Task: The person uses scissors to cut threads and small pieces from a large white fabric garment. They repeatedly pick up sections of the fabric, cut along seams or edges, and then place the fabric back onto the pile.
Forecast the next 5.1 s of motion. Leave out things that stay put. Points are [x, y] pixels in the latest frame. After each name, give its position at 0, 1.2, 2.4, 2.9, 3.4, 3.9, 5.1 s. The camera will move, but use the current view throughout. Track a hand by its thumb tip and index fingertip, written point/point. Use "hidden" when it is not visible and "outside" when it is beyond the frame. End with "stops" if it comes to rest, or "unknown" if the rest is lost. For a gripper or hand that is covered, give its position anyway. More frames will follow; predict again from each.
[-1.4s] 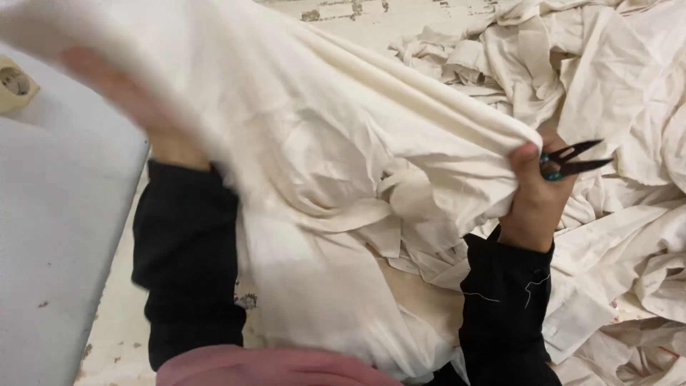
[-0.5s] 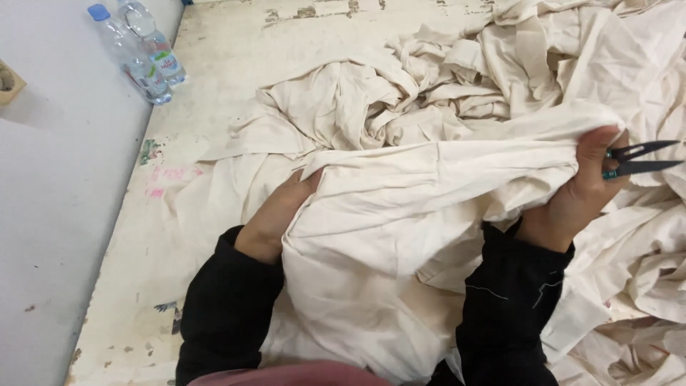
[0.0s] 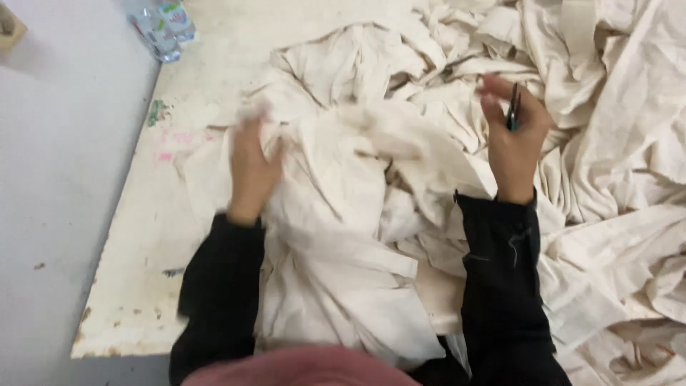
black thread snips: [513, 107] [413, 167] [465, 187] [536, 168] [485, 226] [455, 168] [409, 168]
off-white fabric garment: [348, 225] [372, 206] [332, 223] [351, 222] [361, 220] [378, 217] [340, 222]
left hand: [281, 139]/[264, 110] [386, 188]/[388, 164] [44, 130]/[87, 150] [19, 147]/[73, 116] [145, 129]/[151, 119] [338, 200]/[335, 216] [216, 120]/[226, 135]
right hand: [487, 93]/[487, 82] [370, 175]/[375, 174] [432, 212]/[423, 213] [475, 189]/[488, 177] [470, 198]/[485, 196] [440, 138]/[438, 128] [374, 176]/[377, 175]

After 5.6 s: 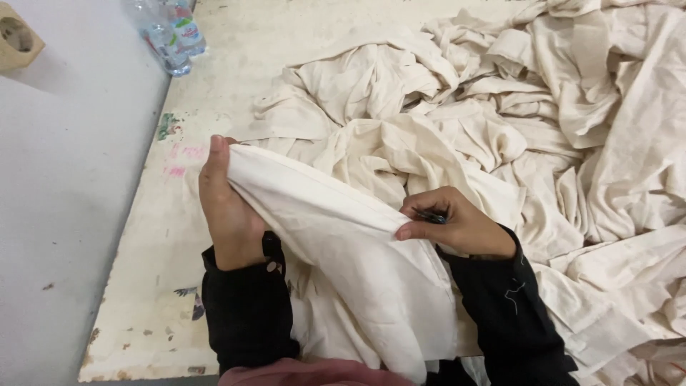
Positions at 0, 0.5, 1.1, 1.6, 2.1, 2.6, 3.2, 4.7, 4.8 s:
black thread snips: [429, 216] [373, 259] [375, 230] [367, 280] [455, 205] [554, 119] [552, 134] [440, 214] [437, 213]
off-white fabric garment: [354, 236] [330, 231] [304, 250] [283, 252] [397, 227] [407, 219] [402, 223] [390, 245] [389, 245]
left hand: [213, 134]/[238, 159] [212, 130]/[202, 147] [95, 158]/[107, 161] [60, 171]/[74, 175] [295, 162]/[274, 147] [329, 163]/[330, 151] [286, 145]/[309, 162] [382, 200]/[348, 224] [381, 197]/[348, 219]
right hand: [395, 234]/[402, 235] [356, 291]/[375, 279] [351, 242]/[341, 231] [350, 310]/[347, 289] unknown

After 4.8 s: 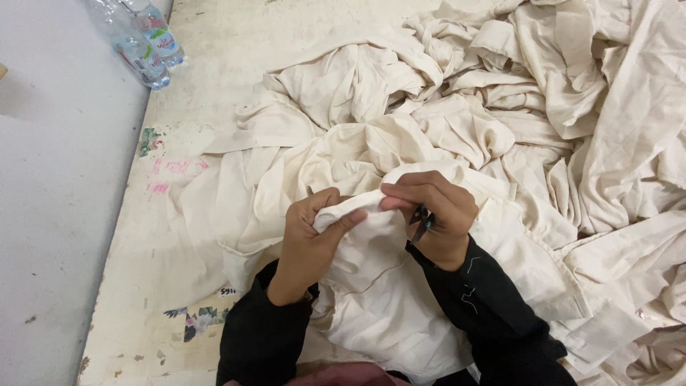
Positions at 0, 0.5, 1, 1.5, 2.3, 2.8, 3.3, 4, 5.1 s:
black thread snips: [422, 222] [526, 210] [416, 237] [407, 197] [425, 200] [439, 192] [402, 229] [407, 198] [397, 208]
off-white fabric garment: [375, 257] [383, 244] [379, 249] [374, 244] [373, 245] [376, 240] [378, 258] [374, 244] [372, 250]
left hand: [365, 207]/[331, 233] [342, 189]/[342, 189] [362, 201]/[351, 203] [353, 200]/[329, 216] [359, 200]/[342, 206] [333, 190]/[324, 213] [367, 198]/[342, 233] [343, 190]/[317, 231] [348, 197]/[326, 242]
right hand: [382, 191]/[385, 190] [491, 198]/[464, 206] [382, 207]/[388, 194] [389, 206]/[401, 176] [393, 214]/[402, 173] [395, 193]/[397, 197] [385, 189]/[381, 190] [393, 203]/[401, 182] [390, 205]/[382, 199]

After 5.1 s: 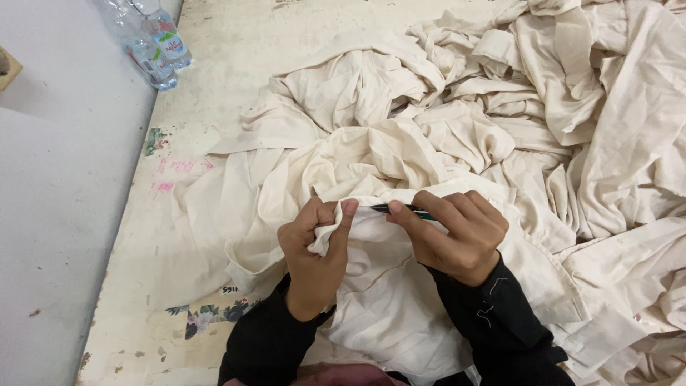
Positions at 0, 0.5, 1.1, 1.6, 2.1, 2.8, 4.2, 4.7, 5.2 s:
black thread snips: [402, 211] [395, 210] [409, 208] [457, 178] [482, 190] [488, 182] [482, 183] [493, 168] [516, 154]
off-white fabric garment: [377, 252] [376, 252] [376, 252] [376, 235] [386, 238] [383, 239] [364, 245] [372, 240] [370, 236]
left hand: [354, 200]/[332, 243] [353, 201]/[331, 243] [359, 205]/[334, 244] [289, 178]/[275, 222] [345, 234]/[304, 236] [325, 177]/[307, 177] [214, 158]/[212, 180] [328, 186]/[313, 175] [259, 188]/[273, 196]
right hand: [396, 209]/[387, 203] [391, 210]/[383, 203] [399, 212]/[408, 198] [420, 188]/[422, 184] [462, 144]/[467, 159] [449, 184]/[449, 183] [447, 191]/[446, 188] [507, 128]/[486, 124] [497, 132]/[493, 133]

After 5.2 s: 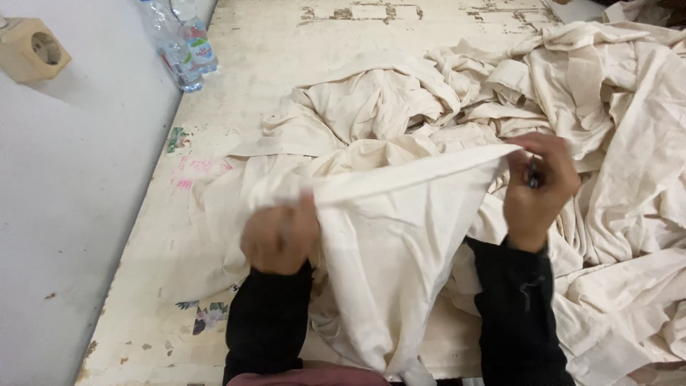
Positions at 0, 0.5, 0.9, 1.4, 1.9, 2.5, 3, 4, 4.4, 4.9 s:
black thread snips: [533, 174] [518, 196] [465, 211] [465, 214] [498, 205] [436, 245] outside hidden hidden [412, 234]
off-white fabric garment: [391, 241] [392, 246] [375, 243] [394, 255] [389, 251] [349, 268] [344, 322] [558, 378] outside hidden
off-white button-up shirt: [230, 204] [230, 204] [230, 204] [230, 204] [230, 204] [230, 204] [230, 204] [230, 204] [320, 210] [319, 260]
left hand: [290, 188]/[305, 195] [328, 160]/[312, 163] [319, 173]/[352, 184] [423, 225]/[414, 221] [398, 216]/[391, 213] [322, 334]/[313, 323] [306, 298]/[278, 256] [369, 292]/[370, 266] [299, 174]/[299, 177] [211, 159]/[229, 157]
right hand: [515, 152]/[512, 153] [479, 193]/[477, 194] [430, 220]/[435, 217] [429, 211]/[416, 193] [462, 185]/[461, 178] [420, 249]/[402, 223] outside outside outside [385, 243]/[376, 211]

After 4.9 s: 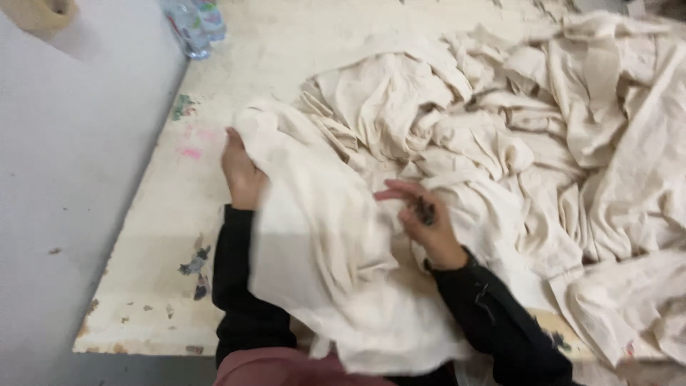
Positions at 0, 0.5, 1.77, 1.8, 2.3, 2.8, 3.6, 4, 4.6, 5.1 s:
black thread snips: [424, 211] [419, 160] [652, 175] [675, 177] [621, 97] [584, 43] [510, 181] [457, 163] [402, 144] [410, 148]
off-white button-up shirt: [327, 236] [359, 207] [392, 157] [400, 152] [386, 179] [397, 163] [378, 175] [411, 187] [381, 140] [381, 134]
left hand: [227, 126]/[244, 127] [297, 157]/[262, 115] [324, 108]/[245, 96] [316, 112]/[242, 98] [145, 123]/[113, 128] unknown
right hand: [398, 218]/[389, 188] [416, 154]/[431, 152] [630, 150]/[588, 178] [647, 158]/[618, 165] [683, 211]/outside [573, 48]/[574, 62] [486, 186]/[498, 183] [615, 192]/[594, 151] [402, 150]/[402, 132] [404, 144]/[409, 129]

